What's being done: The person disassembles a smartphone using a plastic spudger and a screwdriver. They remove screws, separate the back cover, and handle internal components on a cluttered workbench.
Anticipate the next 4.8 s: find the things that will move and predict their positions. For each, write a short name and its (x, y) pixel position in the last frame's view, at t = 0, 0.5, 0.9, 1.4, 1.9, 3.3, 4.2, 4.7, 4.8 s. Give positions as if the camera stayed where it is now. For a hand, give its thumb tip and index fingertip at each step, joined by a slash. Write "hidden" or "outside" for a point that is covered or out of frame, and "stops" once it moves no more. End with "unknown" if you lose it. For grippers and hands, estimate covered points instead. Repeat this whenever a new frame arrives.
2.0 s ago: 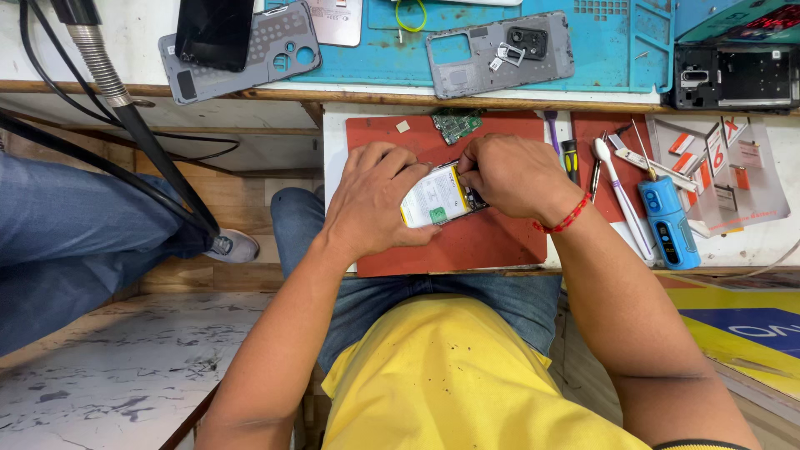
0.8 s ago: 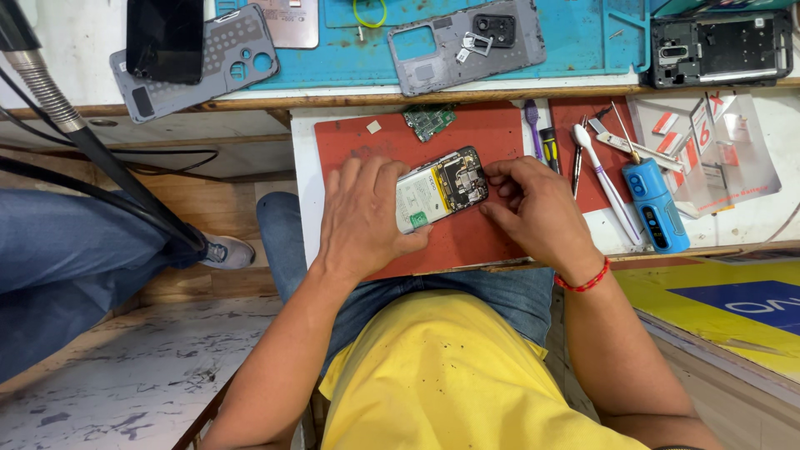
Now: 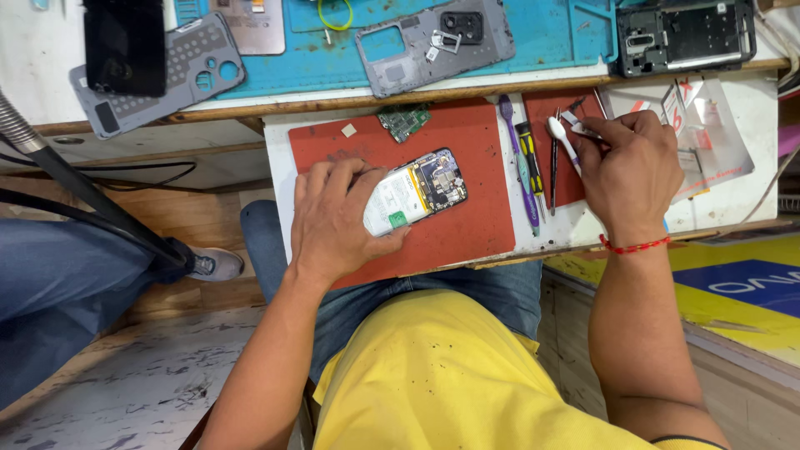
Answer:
opened phone with green-stickered battery: (408, 196) (406, 195) (408, 215) (414, 335) (366, 247) (415, 212) (415, 212) (410, 214) (409, 215)
black phone motherboard: (442, 179) (441, 179) (443, 201) (445, 322) (400, 230) (450, 199) stops
white spudger with blade tip: (582, 127) hidden hidden hidden hidden (551, 178) (521, 191) (491, 226) (485, 228)
left hand: (402, 230)/(382, 173) (401, 229)/(381, 173) (400, 254)/(385, 192) (414, 367)/(396, 311) (366, 285)/(341, 228) (413, 245)/(403, 183) stops
right hand: (581, 137)/(590, 129) (577, 131)/(583, 122) (567, 157)/(564, 147) (541, 278)/(546, 273) (524, 144)/(523, 132) (503, 170)/(509, 160) (478, 179)/(486, 173) (470, 189)/(474, 187) (467, 190)/(472, 187)

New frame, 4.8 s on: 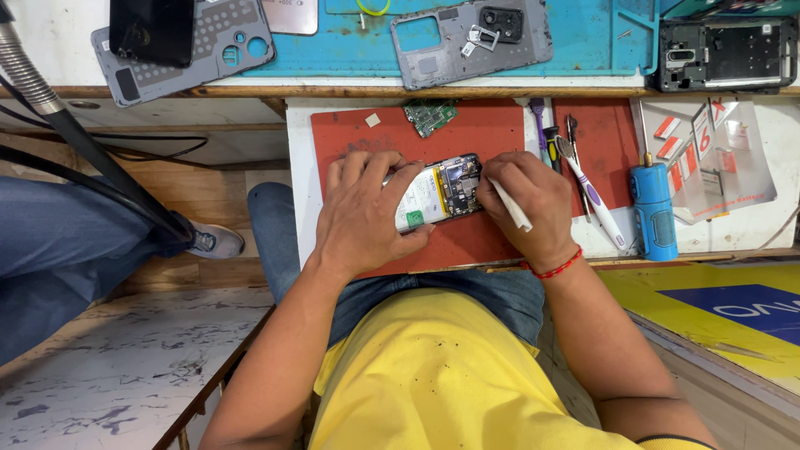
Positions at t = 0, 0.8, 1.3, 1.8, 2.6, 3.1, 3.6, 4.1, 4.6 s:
opened phone with green-stickered battery: (424, 196) (428, 194) (427, 197) (418, 186) (430, 209) (429, 209) (431, 211) (436, 216) (441, 222)
black phone motherboard: (460, 185) (465, 186) (463, 188) (446, 164) (414, 169) (415, 169) (426, 169) (434, 175) (440, 181)
white spudger with blade tip: (508, 204) (539, 123) (546, 226) (539, 226) (524, 207) (524, 202) (525, 164) (530, 171) (572, 168)
left hand: (425, 228)/(420, 168) (424, 228)/(419, 167) (436, 235)/(422, 167) (434, 212)/(397, 176) (417, 209)/(417, 187) (419, 208)/(420, 187) (428, 210)/(429, 189) (431, 214)/(435, 190) (436, 219)/(439, 196)
right hand: (484, 175)/(489, 172) (498, 154)/(502, 148) (500, 221)/(504, 208) (511, 215)/(511, 208) (468, 190)/(488, 187) (466, 186)/(483, 184) (479, 176)/(489, 172) (482, 180)/(494, 174) (523, 175)/(526, 167)

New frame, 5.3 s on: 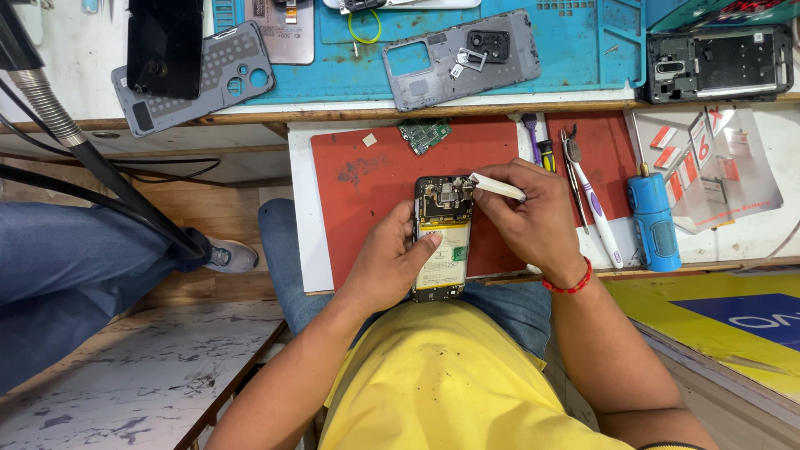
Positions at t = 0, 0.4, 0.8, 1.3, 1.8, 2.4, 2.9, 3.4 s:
opened phone with green-stickered battery: (441, 239) (441, 240) (440, 240) (436, 245) (428, 231) (454, 208) (614, 42) (605, 40)
black phone motherboard: (444, 199) (444, 199) (444, 199) (441, 213) (466, 197) (461, 205) (620, 48) (625, 55)
white spudger with blade tip: (499, 188) (498, 183) (488, 202) (476, 191) (539, 164) (583, 191) (535, 258) (500, 216)
left hand: (437, 236)/(439, 217) (437, 236)/(438, 221) (436, 237)/(437, 221) (432, 240)/(434, 221) (417, 220)/(423, 201) (455, 202)/(448, 167) (617, 44)/outside (622, 63)/(574, 4)
right hand: (479, 192)/(479, 177) (472, 196)/(478, 184) (481, 206)/(477, 183) (470, 216)/(479, 208) (495, 205)/(503, 198) (545, 200)/(538, 198) (535, 262)/(531, 243) (501, 228)/(506, 209)

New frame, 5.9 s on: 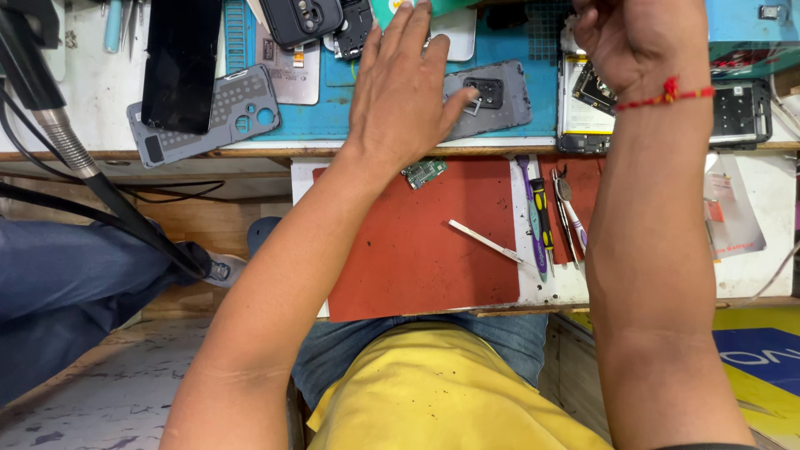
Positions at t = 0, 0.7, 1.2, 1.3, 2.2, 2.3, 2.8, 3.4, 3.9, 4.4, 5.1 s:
white spudger with blade tip: (485, 241) (491, 217) (495, 200) (507, 209) stops
opened phone with black camera cover: hidden (401, 277) (404, 270) (418, 266) (429, 263) (427, 262) (436, 265) (423, 276) (412, 267) (412, 267) (401, 268)
black and yellow screwdriver: (542, 215) (542, 215) (542, 215) (542, 215) (542, 215) (529, 238) (547, 230) (560, 245) (476, 158) (403, 134) (374, 263)
green screen protector packet: (419, 9) hidden hidden hidden hidden hidden outside outside outside outside hidden
left hand: (466, 88)/(441, 44) (368, 266)/(370, 241) (375, 255)/(376, 231) (391, 250)/(391, 228) (398, 252)/(396, 221) (397, 253)/(395, 223) (410, 280)/(402, 226) (406, 306)/(389, 245) (355, 265)/(352, 241) stops

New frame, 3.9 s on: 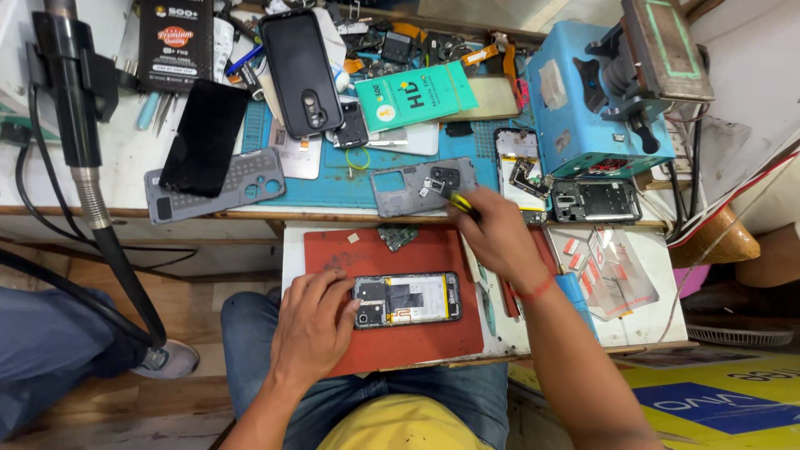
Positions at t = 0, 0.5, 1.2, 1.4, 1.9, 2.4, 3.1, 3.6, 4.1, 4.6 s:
black and yellow screwdriver: (461, 204) (399, 191) (374, 293) (372, 296) (365, 304) (426, 263) (418, 279) (425, 287) (416, 298) (413, 303)
left hand: (352, 306)/(350, 283) (343, 309)/(348, 285) (349, 304)/(349, 289) (350, 304)/(349, 288) (351, 303)/(350, 289) (365, 316)/(359, 287) (379, 328)/(366, 291) (377, 374)/(355, 360) (308, 426)/(257, 412) (385, 438)/(390, 394)
right hand: (454, 214)/(459, 208) (419, 187)/(417, 177) (408, 283)/(397, 274) (407, 285)/(394, 276) (405, 286)/(390, 276) (449, 250)/(446, 241) (439, 262)/(480, 254) (442, 264)/(483, 260) (421, 280)/(463, 277) (432, 272)/(475, 272)

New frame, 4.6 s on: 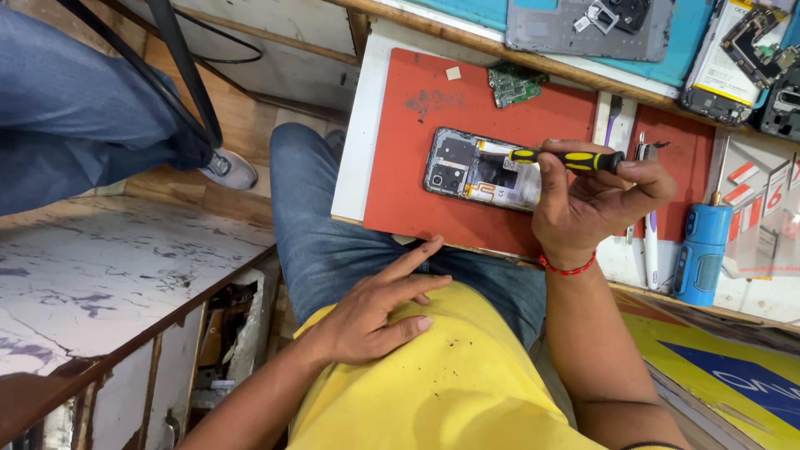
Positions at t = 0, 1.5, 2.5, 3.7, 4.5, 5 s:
black and yellow screwdriver: (560, 160) (531, 164) (547, 157) (520, 137) (524, 116) (513, 121)
left hand: (426, 320)/(442, 279) (435, 275)/(397, 225) (462, 237)/(429, 168) (442, 202)/(437, 156) (440, 195)/(435, 156) (445, 200)/(440, 164)
right hand: (547, 153)/(615, 167) (514, 166)/(579, 172) (530, 155)/(592, 170) (497, 144)/(522, 126) (497, 128)/(509, 106) (504, 130)/(516, 98)

